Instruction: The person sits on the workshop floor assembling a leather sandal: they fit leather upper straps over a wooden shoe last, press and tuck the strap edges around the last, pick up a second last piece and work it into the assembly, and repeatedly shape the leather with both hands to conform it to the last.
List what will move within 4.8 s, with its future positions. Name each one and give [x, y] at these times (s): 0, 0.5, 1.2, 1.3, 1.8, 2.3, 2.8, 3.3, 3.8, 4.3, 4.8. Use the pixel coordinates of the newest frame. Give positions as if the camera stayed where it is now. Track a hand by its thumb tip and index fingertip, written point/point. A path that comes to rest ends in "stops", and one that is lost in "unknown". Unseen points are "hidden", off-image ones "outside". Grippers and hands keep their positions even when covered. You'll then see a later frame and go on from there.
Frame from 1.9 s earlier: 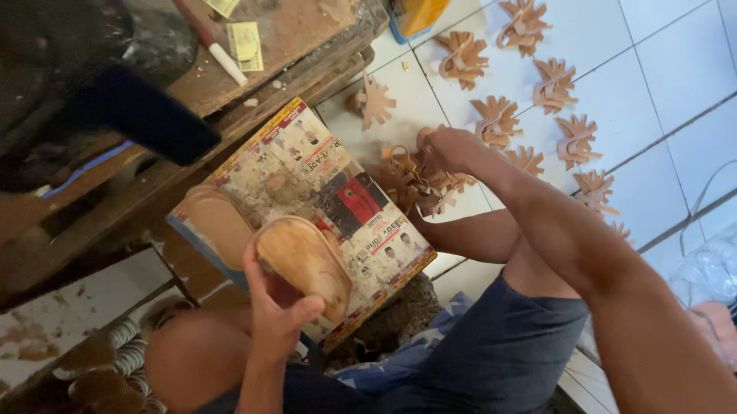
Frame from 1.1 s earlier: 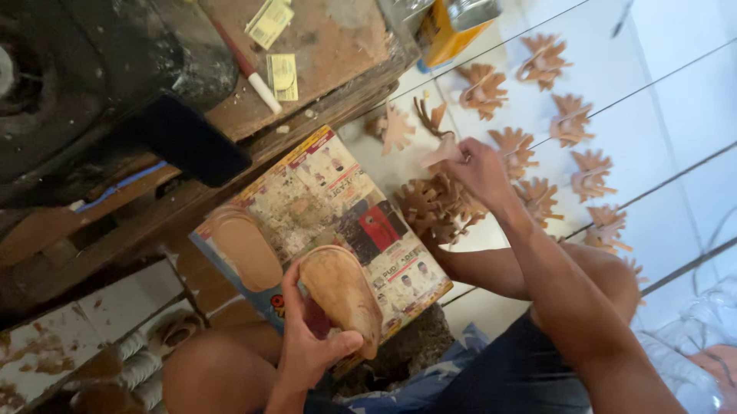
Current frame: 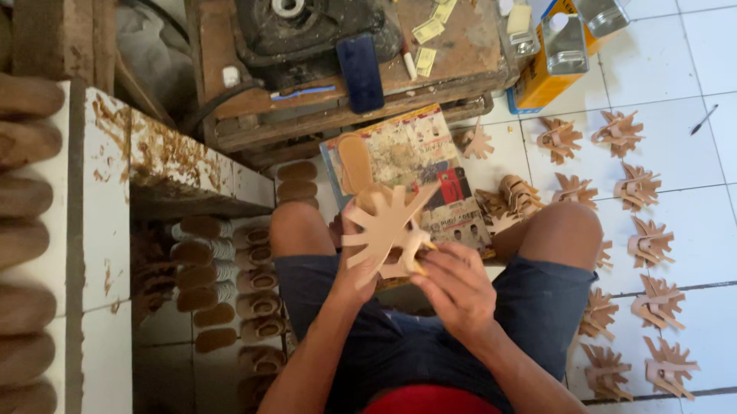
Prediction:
wooden shoe last with insole: [371, 219] [391, 221] [393, 237] [392, 241] [407, 245] [407, 251] [421, 270] [447, 244] [455, 215] stops
tan leather sandal upper with straps: [391, 230] [417, 232] [402, 235] [400, 233] [410, 222] [403, 221] [419, 241] [446, 222] [469, 207] [450, 229] [437, 264]
left hand: [383, 231]/[363, 197] [388, 247]/[358, 207] [407, 247]/[391, 213] [402, 245]/[389, 214] [428, 257]/[397, 202] [405, 255]/[382, 198] [418, 267]/[416, 227] [473, 237]/[464, 220] [464, 214]/[432, 188] [429, 235]/[435, 224] [427, 241]/[433, 243]
right hand: [416, 275]/[423, 261] [449, 278]/[449, 274] [428, 274]/[431, 259] [426, 273]/[432, 261] [425, 269]/[438, 242] [450, 262]/[451, 239] [453, 281]/[441, 269] [465, 241]/[463, 232] [473, 211]/[474, 210] [463, 248]/[462, 240] [442, 270]/[443, 258]

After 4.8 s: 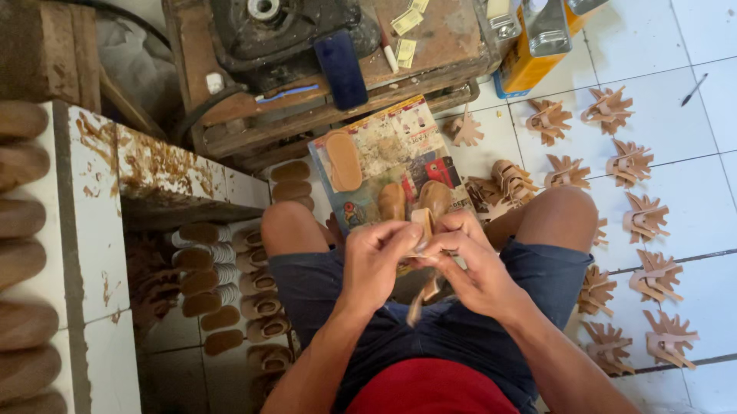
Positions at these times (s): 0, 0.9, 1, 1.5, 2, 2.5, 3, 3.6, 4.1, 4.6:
wooden shoe last with insole: [435, 199] [435, 199] [435, 199] [435, 199] [447, 200] [463, 204] [423, 199] [427, 206] [422, 209] [381, 197]
tan leather sandal upper with straps: [424, 253] [435, 259] [434, 258] [461, 252] [548, 200] [523, 178] [456, 237] [462, 247] [462, 224] [462, 202]
left hand: [414, 231]/[420, 232] [416, 234]/[428, 227] [416, 236]/[426, 228] [458, 267]/[454, 247] [464, 215]/[435, 187] [485, 225]/[445, 191] [444, 253]/[373, 165] [452, 257]/[397, 164] [448, 259]/[393, 170] [397, 216]/[353, 165]
right hand: [429, 258]/[427, 247] [442, 263]/[455, 208] [441, 265]/[455, 204] [461, 245]/[466, 248] [541, 239]/[552, 232] [527, 238]/[534, 222] [436, 246]/[463, 202] [441, 247]/[471, 210] [440, 246]/[466, 211] [484, 223]/[488, 216]

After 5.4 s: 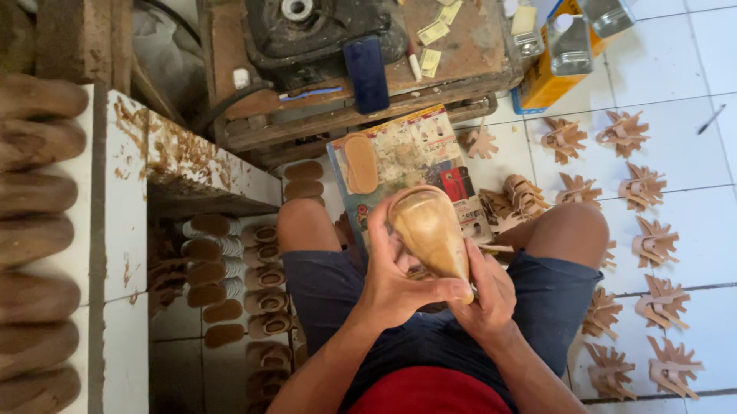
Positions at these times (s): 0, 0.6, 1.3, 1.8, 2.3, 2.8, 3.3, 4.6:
wooden shoe last with insole: [430, 235] [407, 211] [429, 235] [435, 250] [431, 343] [429, 376] [426, 384] [423, 389]
tan leather sandal upper with straps: [474, 265] [479, 227] [427, 218] [428, 223] [433, 320] [430, 360] [430, 382] [426, 369]
left hand: [460, 292]/[405, 196] [428, 240]/[375, 176] [429, 252]/[428, 214] [444, 259]/[415, 200] [444, 371]/[432, 285] outside/[426, 317] outside/[424, 336] [417, 380]/[419, 346]
right hand: [444, 272]/[473, 241] [486, 252]/[493, 242] [449, 270]/[457, 263] [434, 274]/[459, 248] [447, 327]/[448, 306] [447, 373]/[445, 355] [443, 396]/[448, 329] [435, 378]/[426, 357]

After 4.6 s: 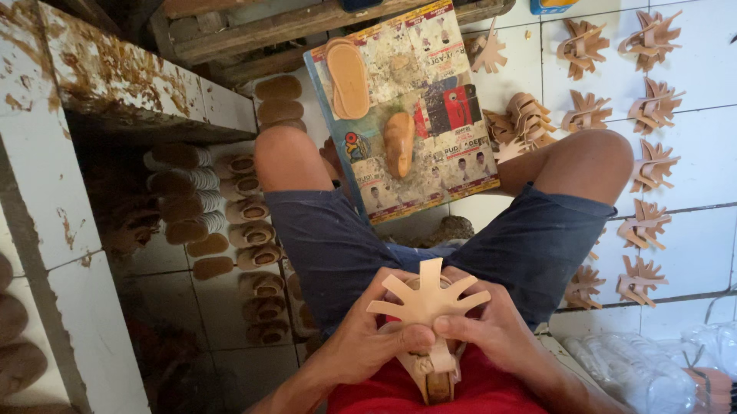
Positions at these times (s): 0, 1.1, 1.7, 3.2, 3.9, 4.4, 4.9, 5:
wooden shoe last with insole: [431, 339] [430, 342] [427, 344] [428, 349] [427, 353] [417, 360] [410, 354] [408, 354]
tan leather sandal upper with straps: [430, 313] [429, 315] [426, 318] [426, 322] [423, 327] [410, 339] [400, 338] [399, 338]
left hand: [423, 330]/[422, 290] [424, 332]/[420, 289] [422, 335]/[417, 294] [421, 334]/[416, 297] [418, 338]/[415, 301] [403, 353]/[395, 309] [389, 352]/[378, 306] [388, 352]/[376, 307]
right hand: [439, 321]/[428, 298] [438, 324]/[431, 291] [432, 331]/[422, 299] [435, 329]/[429, 303] [431, 334]/[422, 305] [443, 337]/[428, 322] [446, 329]/[441, 336] [444, 329]/[431, 331]

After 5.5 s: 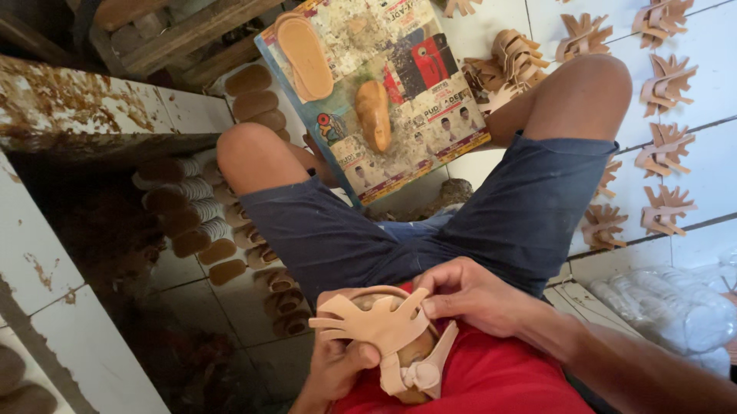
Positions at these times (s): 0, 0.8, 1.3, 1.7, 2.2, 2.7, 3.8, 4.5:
wooden shoe last with insole: [395, 342] [421, 332] [450, 322] [459, 319] [420, 294] [429, 300] [465, 317] [483, 345]
tan leather sandal upper with straps: [386, 330] [414, 306] [451, 304] [460, 303] [413, 262] [424, 275] [466, 306] [497, 363]
left hand: [373, 351]/[360, 298] [409, 327]/[403, 278] [434, 315]/[418, 292] [414, 292]/[422, 295] [384, 263]/[398, 253] [389, 276]/[400, 268] [428, 289]/[435, 292] [439, 335]/[468, 286]
right hand: [425, 309]/[417, 306] [437, 323]/[411, 256] [475, 309]/[441, 274] [483, 301]/[450, 267] [422, 261]/[404, 229] [445, 271]/[420, 237] [500, 302]/[474, 279] [492, 357]/[455, 302]

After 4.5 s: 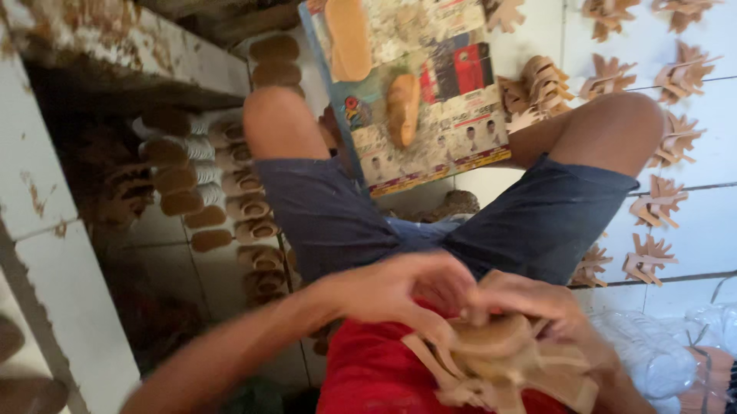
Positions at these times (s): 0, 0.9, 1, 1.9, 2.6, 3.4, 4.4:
wooden shoe last with insole: [489, 351] [433, 321] [433, 322] [434, 332] [431, 334] [432, 338] [433, 357]
tan leather sandal upper with straps: [501, 370] [433, 307] [435, 310] [436, 319] [434, 324] [434, 327] [436, 368]
left hand: [448, 333]/[480, 291] [431, 304]/[428, 274] [431, 309]/[427, 275] [433, 322]/[422, 283] [425, 326]/[418, 284] [429, 330]/[422, 288] [434, 383]/[427, 332]
right hand: [496, 364]/[467, 303] [441, 255]/[449, 256] [432, 255]/[441, 262] [435, 265]/[448, 273] [450, 277]/[450, 253] [451, 286]/[447, 269] [468, 361]/[450, 337]

